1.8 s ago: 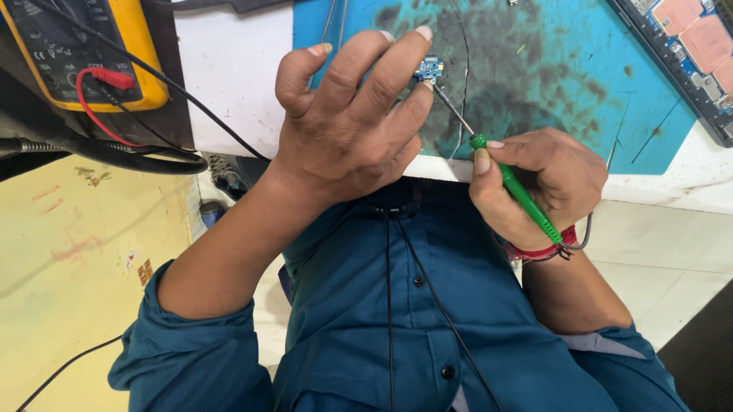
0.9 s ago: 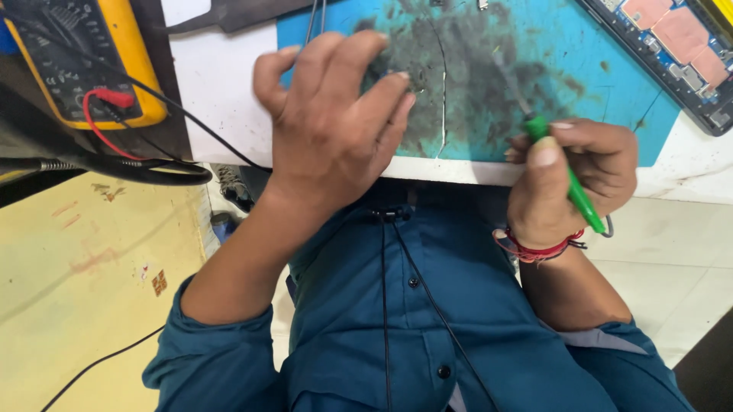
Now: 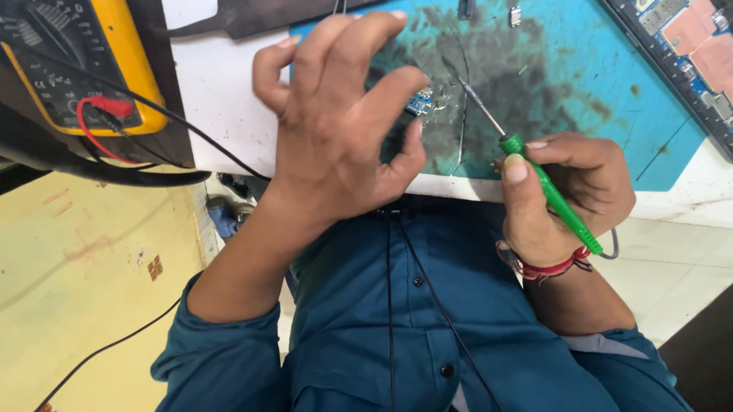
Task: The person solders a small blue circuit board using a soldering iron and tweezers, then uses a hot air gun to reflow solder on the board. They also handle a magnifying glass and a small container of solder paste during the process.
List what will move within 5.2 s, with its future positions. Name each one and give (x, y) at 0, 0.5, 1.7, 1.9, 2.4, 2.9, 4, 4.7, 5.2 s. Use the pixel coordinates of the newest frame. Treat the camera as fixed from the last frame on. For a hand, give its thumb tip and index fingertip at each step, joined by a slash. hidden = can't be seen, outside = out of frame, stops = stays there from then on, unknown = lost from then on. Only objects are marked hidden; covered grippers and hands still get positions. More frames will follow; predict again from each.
green soldering iron: (529, 165) (509, 179) (505, 182) stops
small blue circuit board: (419, 102) (423, 111) (419, 113) (418, 113) (418, 114) (422, 115) stops
left hand: (407, 127)/(414, 86) (399, 129)/(414, 91) (397, 129)/(415, 91) (399, 129)/(411, 95) (393, 127)/(414, 88) (389, 131)/(416, 90) stops
right hand: (519, 164)/(543, 154) (491, 163)/(512, 156) (485, 162)/(508, 162) stops

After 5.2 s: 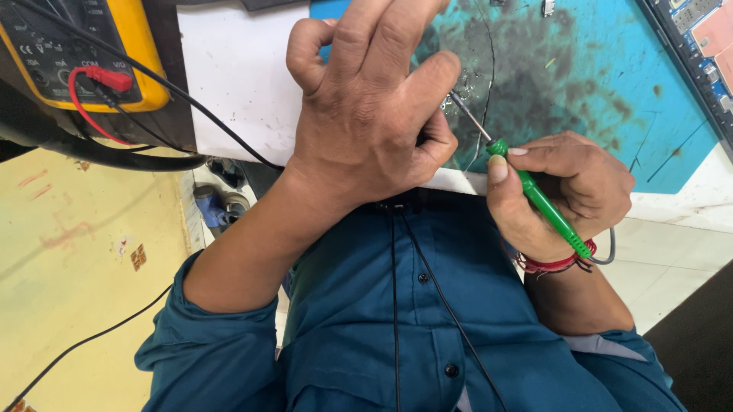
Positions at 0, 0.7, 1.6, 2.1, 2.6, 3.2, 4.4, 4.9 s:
green soldering iron: (519, 173) (518, 170) (509, 176) stops
right hand: (499, 153)/(524, 154) (499, 151)/(525, 153) (491, 156)/(514, 158) (488, 158)/(506, 159) (487, 157)/(508, 160) (487, 155)/(510, 157) stops

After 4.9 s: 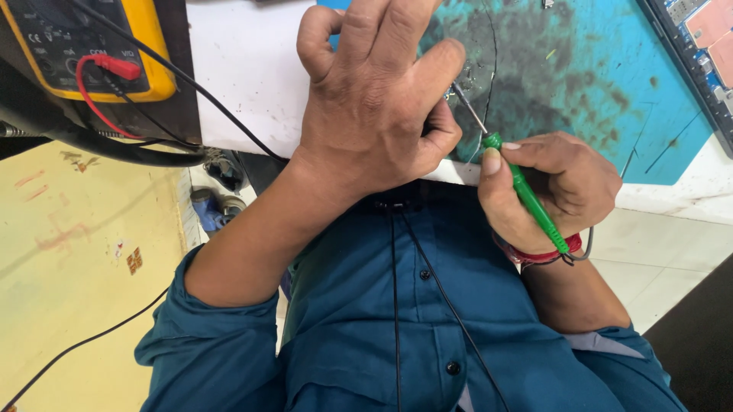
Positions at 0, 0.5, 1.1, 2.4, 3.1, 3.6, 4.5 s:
green soldering iron: (512, 169) (514, 169) (514, 169) (515, 168) (512, 169) (513, 170) (559, 143)
right hand: (493, 146)/(515, 147) (494, 146)/(517, 147) (495, 148)/(517, 149) (494, 147)/(519, 147) (494, 146)/(516, 149) (493, 146)/(515, 150) (557, 136)/(576, 134)

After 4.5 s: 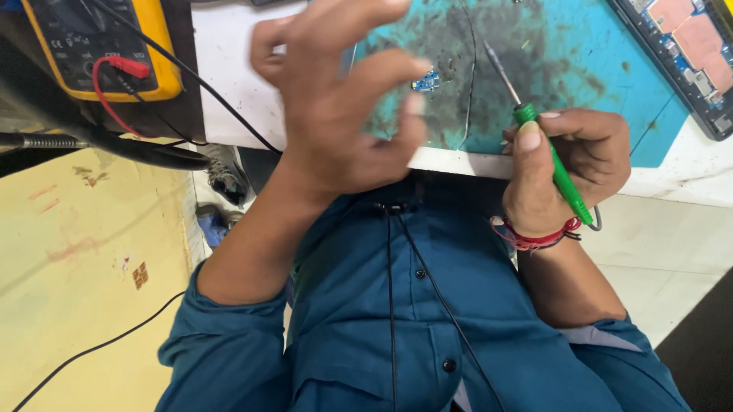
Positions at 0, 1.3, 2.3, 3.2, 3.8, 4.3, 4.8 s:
green soldering iron: (538, 135) (487, 60) (563, 52) (636, 50) (626, 70) (522, 49) (517, 63)
small blue circuit board: (426, 82) (447, 70) (461, 57) (461, 57) (461, 57) (461, 59) (451, 49)
white magnifying loupe: hidden hidden hidden hidden hidden outside (374, 87)
left hand: (406, 99)/(411, 72) (358, 72)/(327, 37) (451, 115)/(438, 113) unknown
right hand: (535, 129)/(554, 127) (450, 89)/(461, 49) (517, 68)/(540, 32) (558, 71)/(625, 29) (559, 89)/(616, 54) (466, 89)/(505, 30) (484, 85)/(492, 45)

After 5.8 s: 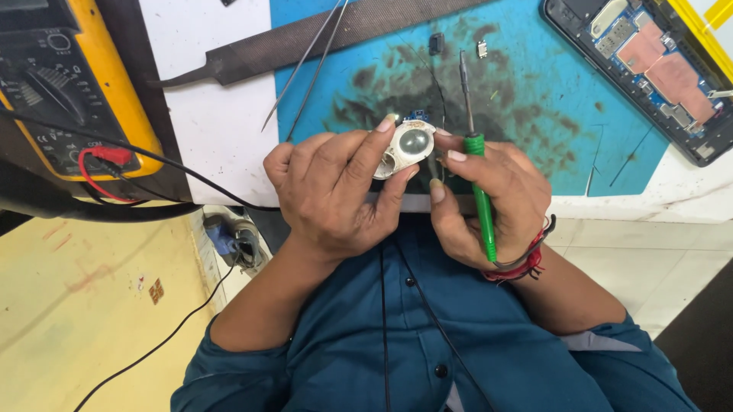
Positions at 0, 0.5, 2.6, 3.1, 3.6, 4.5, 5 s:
small blue circuit board: (417, 117) (417, 117) (417, 117) (417, 117) (430, 116) (436, 159) (436, 159)
white magnifying loupe: (404, 148) (405, 147) (346, 104) (348, 113) (345, 102) (337, 100) (306, 116)
flat metal file: (332, 32) (332, 32) (332, 32) (332, 32) (332, 32) (335, 3) (357, 13)
left hand: (414, 164)/(387, 119) (416, 164)/(388, 118) (374, 140)/(336, 93) (367, 142)/(334, 100) (368, 143)/(338, 109) (383, 147)/(363, 109) (320, 133)/(311, 112)

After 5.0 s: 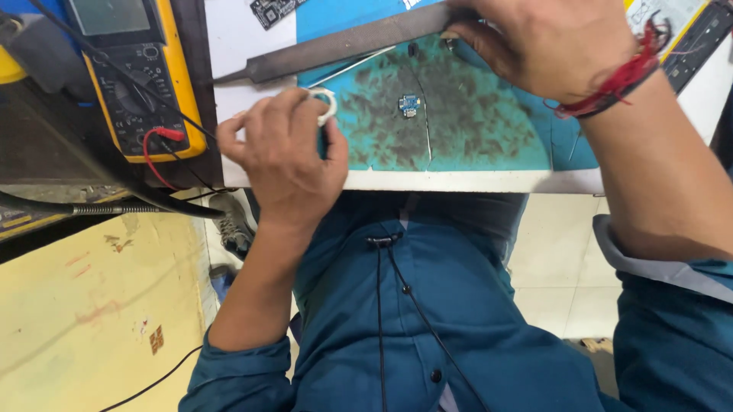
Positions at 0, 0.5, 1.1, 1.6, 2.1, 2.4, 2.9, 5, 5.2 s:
white magnifying loupe: (322, 106) hidden hidden hidden hidden hidden (267, 127) stops
flat metal file: (355, 41) (376, 29) (388, 82) (394, 93) (396, 89) stops
black and yellow hot air gun: (23, 59) (23, 59) hidden hidden hidden hidden hidden (213, 243) (234, 170)
left hand: (330, 123)/(325, 103) (366, 106)/(327, 57) (288, 95)/(284, 45) (297, 123)/(317, 84) (301, 124)/(315, 92) (298, 120)/(315, 86) (167, 183)/(105, 172) (70, 323)/(122, 256) (160, 216)/(175, 202)
right hand: (468, 34)/(475, 11) (489, 47)/(518, 22) (480, 107)/(530, 95) (488, 101)/(531, 93) (491, 88)/(524, 84) (488, 97)/(507, 81) (471, 136)/(491, 124) unknown

